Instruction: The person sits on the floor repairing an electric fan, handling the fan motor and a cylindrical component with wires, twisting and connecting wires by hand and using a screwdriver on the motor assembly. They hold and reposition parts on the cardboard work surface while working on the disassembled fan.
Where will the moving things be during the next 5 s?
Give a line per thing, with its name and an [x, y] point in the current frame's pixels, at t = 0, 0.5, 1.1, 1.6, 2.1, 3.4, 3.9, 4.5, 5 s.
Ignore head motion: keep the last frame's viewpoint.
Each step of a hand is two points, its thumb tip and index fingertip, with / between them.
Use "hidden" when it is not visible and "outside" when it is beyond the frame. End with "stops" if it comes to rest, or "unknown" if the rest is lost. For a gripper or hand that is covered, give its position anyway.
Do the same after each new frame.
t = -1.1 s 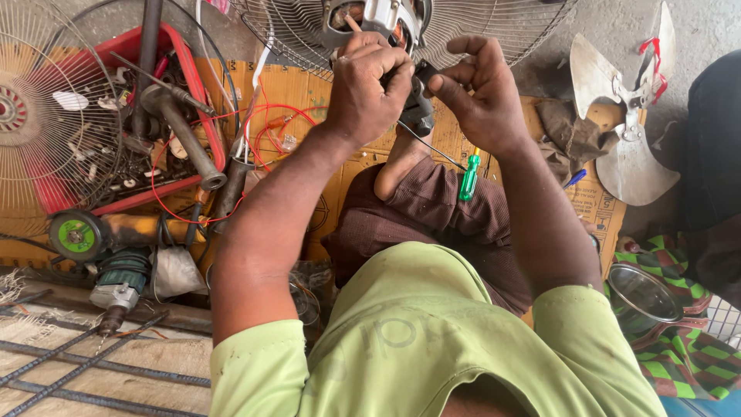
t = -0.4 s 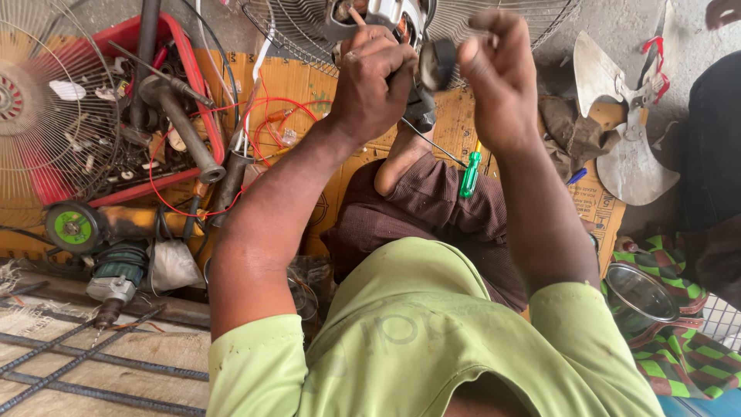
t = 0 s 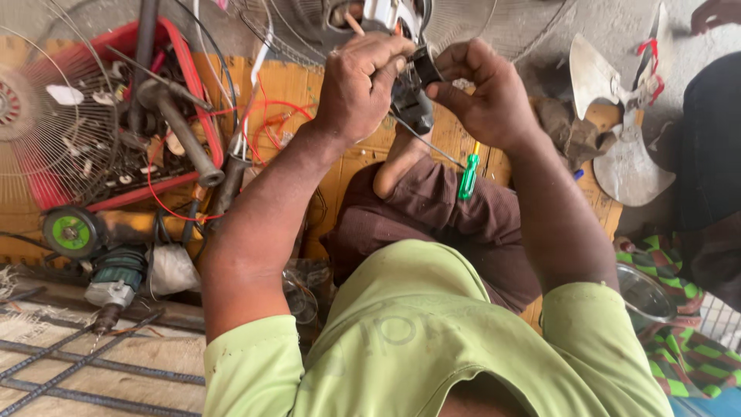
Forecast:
black electrical tape roll: [425, 67] [429, 68] [425, 69] [418, 81] [409, 81] [476, 200] [528, 270] [516, 229] [466, 110]
left hand: [406, 59]/[409, 49] [406, 64]/[404, 70] [401, 57]/[403, 49] [399, 70]/[401, 61] [396, 68]/[397, 61] [396, 34]/[391, 33] [379, 60]/[373, 47] [416, 44]/[399, 40] [405, 56]/[391, 38]
right hand: [429, 94]/[439, 69] [414, 92]/[418, 38] [409, 96]/[415, 36] [406, 100]/[401, 56] [393, 107]/[394, 58] [448, 218]/[437, 205] [519, 253]/[513, 246] [530, 232]/[517, 205] [463, 127]/[458, 115]

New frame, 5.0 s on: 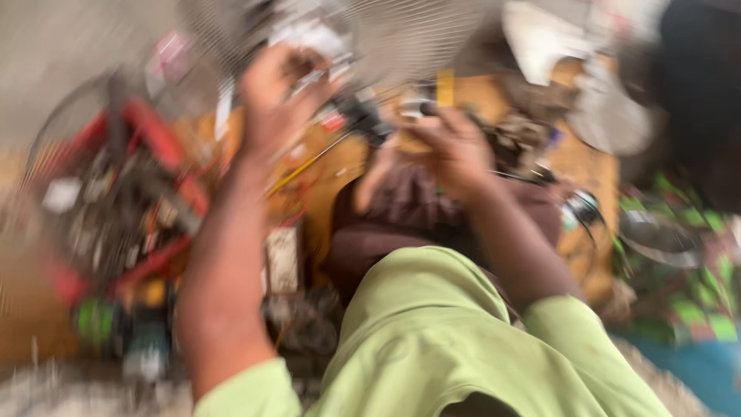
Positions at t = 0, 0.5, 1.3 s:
black electrical tape roll: [418, 109] [354, 85] hidden
left hand: [336, 80]/[318, 67] [329, 139]/[306, 93] [305, 99]/[297, 81]
right hand: [419, 126]/[413, 114] [318, 93]/[335, 87] [326, 90]/[319, 63]

